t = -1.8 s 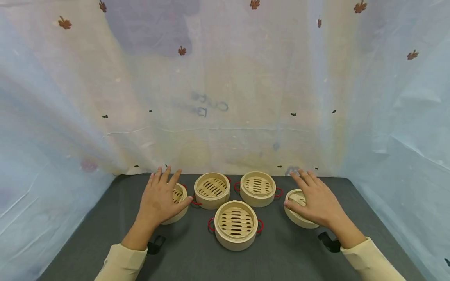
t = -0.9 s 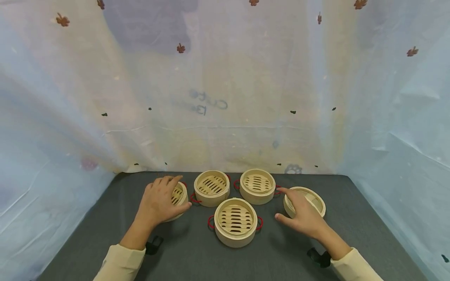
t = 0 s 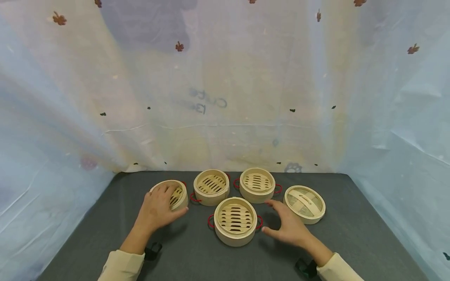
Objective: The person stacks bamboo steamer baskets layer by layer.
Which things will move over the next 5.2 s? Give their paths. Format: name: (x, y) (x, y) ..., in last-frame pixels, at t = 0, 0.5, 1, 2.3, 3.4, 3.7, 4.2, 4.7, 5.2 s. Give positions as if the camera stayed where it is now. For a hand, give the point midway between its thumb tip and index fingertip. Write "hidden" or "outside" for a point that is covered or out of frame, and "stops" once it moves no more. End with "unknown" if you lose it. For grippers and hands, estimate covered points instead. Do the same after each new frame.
left hand: (180, 198) (178, 202) (173, 204) (173, 208) stops
right hand: (261, 214) (256, 219) (252, 221) (248, 220) stops

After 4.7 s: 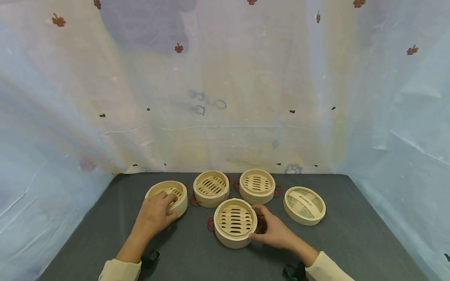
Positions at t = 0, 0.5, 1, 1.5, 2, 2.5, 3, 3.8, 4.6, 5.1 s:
bamboo steamer basket with red handles: (167, 201) (167, 201) (169, 201) (173, 200) (177, 199) (181, 199) (186, 200) (195, 204) (203, 204) (210, 204)
left hand: (171, 208) (171, 209) (173, 210) (176, 209) (179, 209) (183, 211) (187, 213) (193, 218) (201, 219) (207, 220)

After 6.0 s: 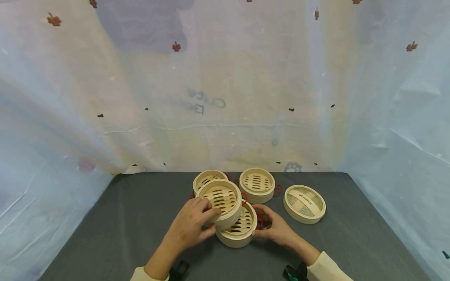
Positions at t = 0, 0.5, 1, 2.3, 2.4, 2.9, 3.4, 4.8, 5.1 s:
bamboo steamer basket with red handles: (218, 204) (223, 203) (229, 207) (235, 211) stops
left hand: (214, 220) (219, 219) (223, 222) (230, 227) (230, 227) (230, 229) (229, 230) (207, 202) (203, 196)
right hand: (249, 220) (249, 219) (249, 220) (249, 220) (249, 220) (249, 219) (249, 219) (251, 208) (250, 208)

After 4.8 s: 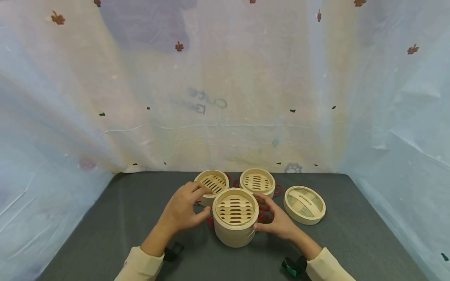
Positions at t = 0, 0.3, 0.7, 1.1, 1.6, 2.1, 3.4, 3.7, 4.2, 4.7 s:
left hand: (208, 202) (204, 196) (204, 192) (207, 190) (208, 190) (210, 193) (212, 198) stops

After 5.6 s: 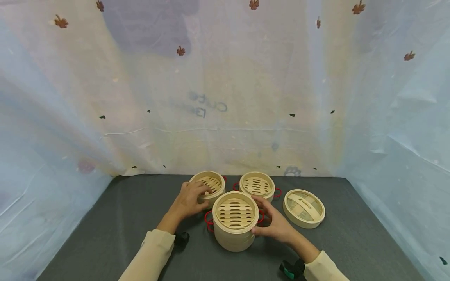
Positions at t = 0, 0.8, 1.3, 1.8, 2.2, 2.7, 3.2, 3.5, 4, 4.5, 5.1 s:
bamboo steamer basket with red handles: (207, 190) (205, 184) (207, 181) (207, 179) (206, 178) (211, 179) (218, 185) (221, 188) (226, 193) (231, 198) (234, 203)
left hand: (207, 198) (204, 194) (204, 191) (205, 190) (204, 190) (206, 193) (212, 199) (214, 203) (217, 209) (219, 213) (221, 217)

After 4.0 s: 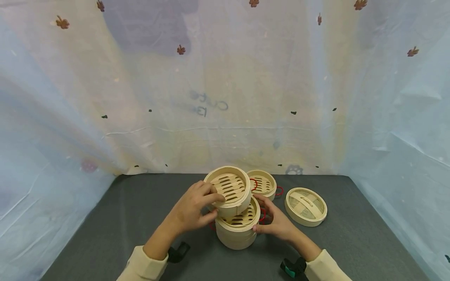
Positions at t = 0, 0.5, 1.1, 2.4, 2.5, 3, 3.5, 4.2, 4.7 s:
bamboo steamer basket with red handles: (227, 191) (232, 197) (235, 201) stops
left hand: (218, 207) (221, 212) (223, 215) (226, 218) (226, 218) (226, 218) (227, 218) (224, 204) (219, 202)
right hand: (250, 210) (250, 211) (250, 210) (252, 210) (251, 210) (251, 210) (251, 211) (259, 211) (270, 205)

